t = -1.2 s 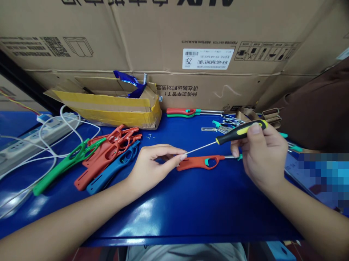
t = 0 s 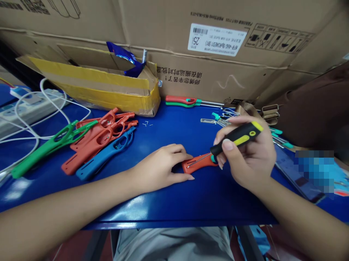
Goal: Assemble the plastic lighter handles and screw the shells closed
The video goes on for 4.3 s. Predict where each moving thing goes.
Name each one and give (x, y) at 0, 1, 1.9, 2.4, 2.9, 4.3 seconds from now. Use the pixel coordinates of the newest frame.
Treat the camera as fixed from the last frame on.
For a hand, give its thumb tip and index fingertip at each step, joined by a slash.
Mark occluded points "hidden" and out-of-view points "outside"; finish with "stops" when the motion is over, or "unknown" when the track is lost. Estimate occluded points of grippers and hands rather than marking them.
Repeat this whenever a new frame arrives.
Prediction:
black and yellow screwdriver: (229, 142) (226, 146) (217, 148) (215, 146) (226, 156) (218, 149)
right hand: (223, 141)/(232, 124) (213, 150)/(224, 130) (208, 162)/(229, 123) (220, 154)/(229, 117) (218, 159)/(221, 136) (215, 155)/(222, 131)

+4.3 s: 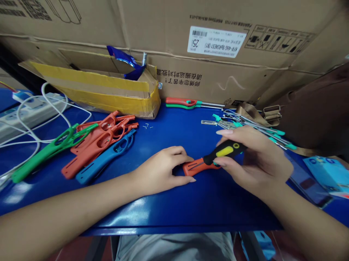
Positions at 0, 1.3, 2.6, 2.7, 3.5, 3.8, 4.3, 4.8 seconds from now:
black and yellow screwdriver: (219, 153) (216, 154) (217, 154) (215, 151) (215, 154) (214, 156) (212, 149) (207, 155)
left hand: (195, 181)/(196, 166) (196, 181)/(196, 166) (196, 181)/(194, 167) (195, 180)/(195, 167) (195, 179)/(196, 168) (196, 179)/(196, 168) (191, 175)/(194, 167) (191, 175)/(191, 171)
right hand: (216, 159)/(223, 134) (230, 159)/(228, 129) (213, 162)/(233, 139) (219, 158)/(227, 131) (221, 167)/(222, 137) (214, 165)/(213, 138) (218, 155)/(204, 129) (208, 162)/(194, 138)

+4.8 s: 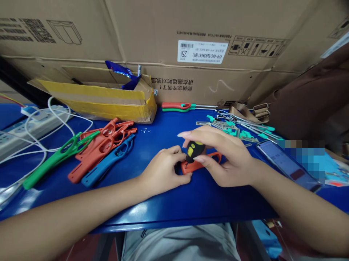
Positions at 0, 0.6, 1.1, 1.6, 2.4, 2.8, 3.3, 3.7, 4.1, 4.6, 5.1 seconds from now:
black and yellow screwdriver: (194, 151) (200, 148) (222, 135) (218, 128) (220, 134) stops
red lighter with metal nozzle: (198, 163) (197, 163) (178, 153) (170, 137) (173, 132) (175, 136) (178, 145) (178, 149) (179, 148) (179, 146) (177, 114)
left hand: (188, 173)/(187, 169) (185, 171)/(187, 166) (172, 156)/(176, 150) (164, 141)/(167, 139) (171, 139)/(167, 144) (170, 142)/(172, 140) (178, 150)/(175, 153) (181, 152)/(172, 162) (178, 154)/(171, 160) (179, 154)/(177, 154) (177, 118)/(172, 117)
right hand: (197, 157)/(181, 137) (198, 155)/(189, 140) (213, 130)/(202, 115) (216, 133)/(216, 128) (217, 125)/(218, 119) (216, 129)/(215, 123) (200, 144)/(197, 141) (201, 147)/(198, 146) (201, 147)/(197, 145) (198, 147)/(194, 144) (207, 131)/(202, 127)

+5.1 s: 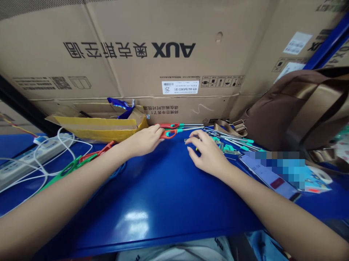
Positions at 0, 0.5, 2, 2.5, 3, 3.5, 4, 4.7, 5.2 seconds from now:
blue handle shell half: hidden hidden hidden hidden hidden (106, 184) (131, 176) (161, 177) (167, 173)
red handle shell: hidden hidden hidden hidden hidden hidden (135, 162) (113, 172) (113, 172)
left hand: (165, 138)/(162, 137) (168, 137)/(169, 135) (168, 127)/(168, 127) (168, 138)/(171, 134) (129, 164)/(131, 154) (116, 177)/(124, 165) (135, 186)/(138, 170) (161, 186)/(165, 175) (166, 182)/(169, 171)
right hand: (190, 148)/(186, 145) (190, 156)/(189, 148) (193, 156)/(194, 148) (197, 155)/(196, 144) (199, 155)/(198, 145) (199, 154)/(199, 148) (198, 156)/(198, 151) (181, 191)/(173, 172) (183, 182)/(179, 175)

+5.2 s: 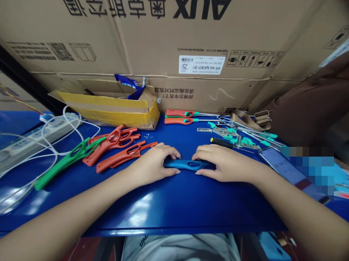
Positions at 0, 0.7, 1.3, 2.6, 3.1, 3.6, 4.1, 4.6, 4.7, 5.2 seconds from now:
blue handle shell half: (187, 164) (189, 157) (191, 152) (186, 155) (187, 154) (191, 152) (187, 150) stops
blue handle shell half: (187, 167) (188, 161) (190, 161) (189, 170) (191, 170) (194, 169) stops
red handle shell: (123, 157) (123, 157) (123, 157) (112, 161) (93, 155) (110, 159) stops
metal nozzle tube with white wires: hidden hidden hidden hidden hidden hidden hidden (244, 114) (235, 118) (202, 139)
left hand: (178, 172)/(181, 160) (185, 163)/(185, 158) (184, 166)/(184, 147) (154, 151)/(158, 148) (131, 152)/(137, 155) (181, 164)/(185, 162) (183, 166)/(186, 165) (179, 164)/(182, 164) (175, 164)/(180, 163) (176, 149)/(177, 146)
right hand: (197, 173)/(193, 165) (201, 163)/(201, 158) (205, 145)/(207, 148) (202, 163)/(201, 164) (202, 163)/(205, 165) (255, 139)/(250, 135) (252, 134)/(248, 130) (241, 117)/(242, 118) (232, 119)/(231, 122) (210, 143)/(206, 144)

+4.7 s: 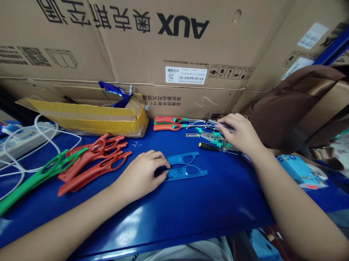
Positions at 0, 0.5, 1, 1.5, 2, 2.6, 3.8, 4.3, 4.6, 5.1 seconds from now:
metal nozzle tube with white wires: (219, 124) (190, 145) (183, 159) (183, 163) (182, 164) (182, 164) (183, 172) (181, 170) (182, 173) (183, 166)
left hand: (165, 171)/(170, 171) (165, 157)/(166, 154) (172, 166)/(177, 159) (174, 170)/(177, 165) (176, 172)/(179, 165) (174, 171)/(181, 163) (184, 176)/(183, 179) (179, 159)/(182, 176) (177, 161)/(182, 178) (170, 167)/(184, 172)
right hand: (217, 125)/(216, 127) (198, 148)/(195, 150) (192, 162)/(186, 161) (192, 164)/(187, 160) (192, 165)/(185, 161) (191, 165)/(185, 160) (184, 179)/(180, 173) (188, 172)/(181, 172) (190, 174)/(183, 178) (191, 168)/(183, 169)

